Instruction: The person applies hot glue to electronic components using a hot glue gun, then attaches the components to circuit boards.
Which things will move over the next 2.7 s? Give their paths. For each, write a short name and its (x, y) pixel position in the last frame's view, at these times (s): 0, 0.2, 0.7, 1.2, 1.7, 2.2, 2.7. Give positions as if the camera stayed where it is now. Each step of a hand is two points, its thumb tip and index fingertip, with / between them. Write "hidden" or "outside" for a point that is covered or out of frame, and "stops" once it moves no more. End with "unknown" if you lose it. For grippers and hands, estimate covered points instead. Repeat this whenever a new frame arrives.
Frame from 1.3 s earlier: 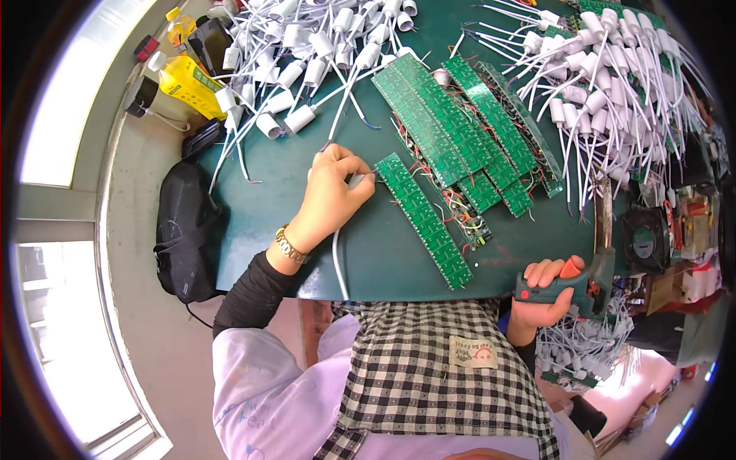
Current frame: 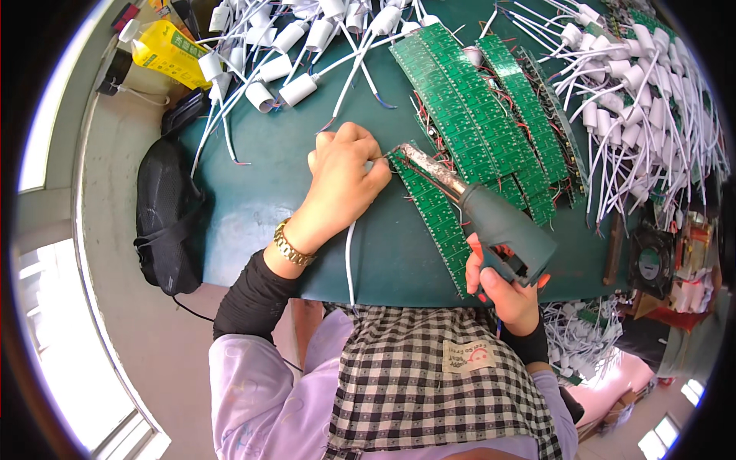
green soldering gun with orange trigger: (495, 224) (490, 226) (495, 227) (533, 222) (553, 215) stops
left hand: (378, 165)/(376, 167) (379, 166)/(378, 165) (381, 166)/(378, 165) (378, 164)/(375, 166) (382, 162)/(379, 159) (374, 157)/(368, 159) (368, 156)/(362, 153)
right hand: (480, 272)/(473, 244) (475, 277)/(471, 243) (476, 280)/(474, 263) (513, 271)/(497, 226) (542, 258)/(518, 215) (542, 258)/(518, 216) (532, 264)/(511, 217)

